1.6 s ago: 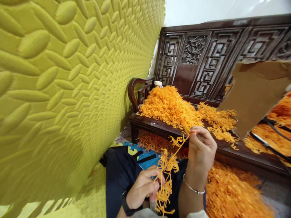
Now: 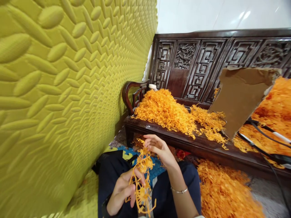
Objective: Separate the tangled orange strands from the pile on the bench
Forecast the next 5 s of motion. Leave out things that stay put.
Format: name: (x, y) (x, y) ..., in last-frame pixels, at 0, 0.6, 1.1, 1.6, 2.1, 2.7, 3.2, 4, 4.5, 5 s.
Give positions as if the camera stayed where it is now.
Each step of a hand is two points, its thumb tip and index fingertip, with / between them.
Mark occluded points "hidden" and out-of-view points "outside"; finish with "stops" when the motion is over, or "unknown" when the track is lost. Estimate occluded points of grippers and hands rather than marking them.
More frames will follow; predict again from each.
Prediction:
tangled bunch of orange strands: (143, 179) (144, 177) (175, 184) (179, 187) (171, 189) (133, 160) (135, 164) (148, 187) (141, 171) (141, 176)
small orange strand piece: hidden hidden hidden hidden hidden hidden (145, 144) (248, 126) hidden hidden
left hand: (134, 183)/(133, 210) (136, 179)/(135, 200) (170, 192)/(159, 215) (168, 202)/outside (157, 199)/outside (126, 171)/(131, 190) (128, 173)/(132, 194) (139, 188)/(145, 201) (132, 181)/(140, 203) (130, 184)/(137, 205)
right hand: (148, 146)/(144, 137) (159, 144)/(161, 145) (199, 146)/(199, 148) (207, 147)/(206, 151) (215, 138)/(220, 144) (177, 103)/(183, 102) (143, 146)/(143, 144) (257, 123)/(251, 124) (160, 132)/(155, 133) (148, 150)/(147, 146)

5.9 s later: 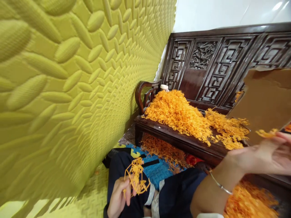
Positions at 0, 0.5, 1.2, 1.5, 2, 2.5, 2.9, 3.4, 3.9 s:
tangled bunch of orange strands: (136, 176) (134, 162) (148, 165) (148, 171) (182, 189) (131, 164) (140, 160) (154, 163) (155, 181)
small orange strand piece: hidden hidden hidden (163, 155) (204, 153) hidden hidden hidden hidden
left hand: (129, 177)/(131, 206) (134, 188)/(133, 189) (147, 188)/(141, 191) (136, 177)/(137, 194) (166, 201)/(156, 214) (121, 170)/(124, 183) (135, 165)/(142, 179) unknown

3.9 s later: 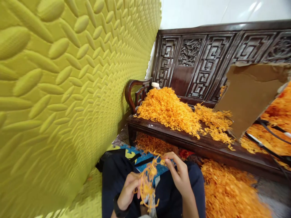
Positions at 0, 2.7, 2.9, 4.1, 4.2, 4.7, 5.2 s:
tangled bunch of orange strands: (148, 180) hidden hidden (157, 181) (160, 182) (162, 188) (150, 171)
right hand: (166, 161)/(164, 163) (178, 152)/(176, 149) (168, 166)/(165, 154) (172, 168)/(170, 160) (170, 171)/(167, 162) (170, 179)/(169, 177) (191, 166)/(188, 163)

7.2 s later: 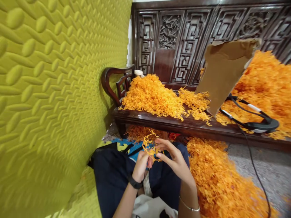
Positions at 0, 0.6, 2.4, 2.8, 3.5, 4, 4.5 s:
tangled bunch of orange strands: (151, 147) (143, 152) (140, 166) (144, 144) (137, 143) (132, 144) (144, 151)
left hand: (152, 149)/(151, 167) (150, 153)/(147, 160) (138, 160)/(134, 182) (140, 147)/(139, 167) (137, 145)/(137, 160) (141, 150)/(140, 149) (142, 153)/(146, 158)
right hand: (160, 155)/(158, 141) (148, 159)/(147, 154) (198, 90)/(190, 88) (159, 130)/(157, 129) (143, 157)/(139, 148) (145, 153)/(144, 152) (159, 144)/(158, 143)

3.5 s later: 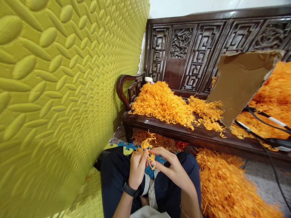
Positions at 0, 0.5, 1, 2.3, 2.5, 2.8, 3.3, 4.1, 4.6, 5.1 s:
tangled bunch of orange strands: (147, 148) (143, 149) (155, 157) (148, 164) (151, 169) (159, 170) (174, 181) (179, 179) (184, 177) (130, 176)
small orange strand piece: hidden hidden hidden hidden hidden (171, 149) (190, 156) (203, 155) (208, 154) hidden
left hand: (147, 151)/(147, 166) (152, 156)/(150, 155) (153, 159)/(156, 165) (148, 162)/(144, 175) (152, 163)/(147, 177) (154, 159)/(149, 180) (175, 180)/(164, 199) (178, 181)/(168, 201) (181, 186)/(167, 203) (120, 165)/(123, 185)
right hand: (153, 163)/(150, 153) (155, 159)/(155, 159) (170, 151)/(169, 151) (155, 157)/(150, 152) (154, 162)/(148, 157) (173, 149)/(171, 149) (193, 156)/(192, 156) (202, 149)/(205, 151) (213, 146)/(219, 149) unknown

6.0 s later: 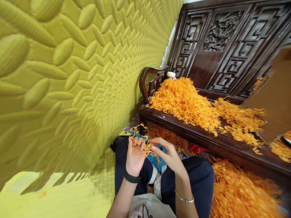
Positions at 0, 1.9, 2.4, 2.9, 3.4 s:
tangled bunch of orange strands: (141, 142) (137, 153) (137, 147) (138, 143) (141, 151)
left hand: (130, 137)/(134, 144) (119, 141)/(121, 154) (121, 141)/(123, 150) (125, 142)/(127, 150) (127, 141)/(127, 152)
right hand: (153, 148)/(150, 144) (227, 113)/(233, 109) (176, 135)/(174, 135) (149, 156)/(146, 149) (164, 155)/(162, 150)

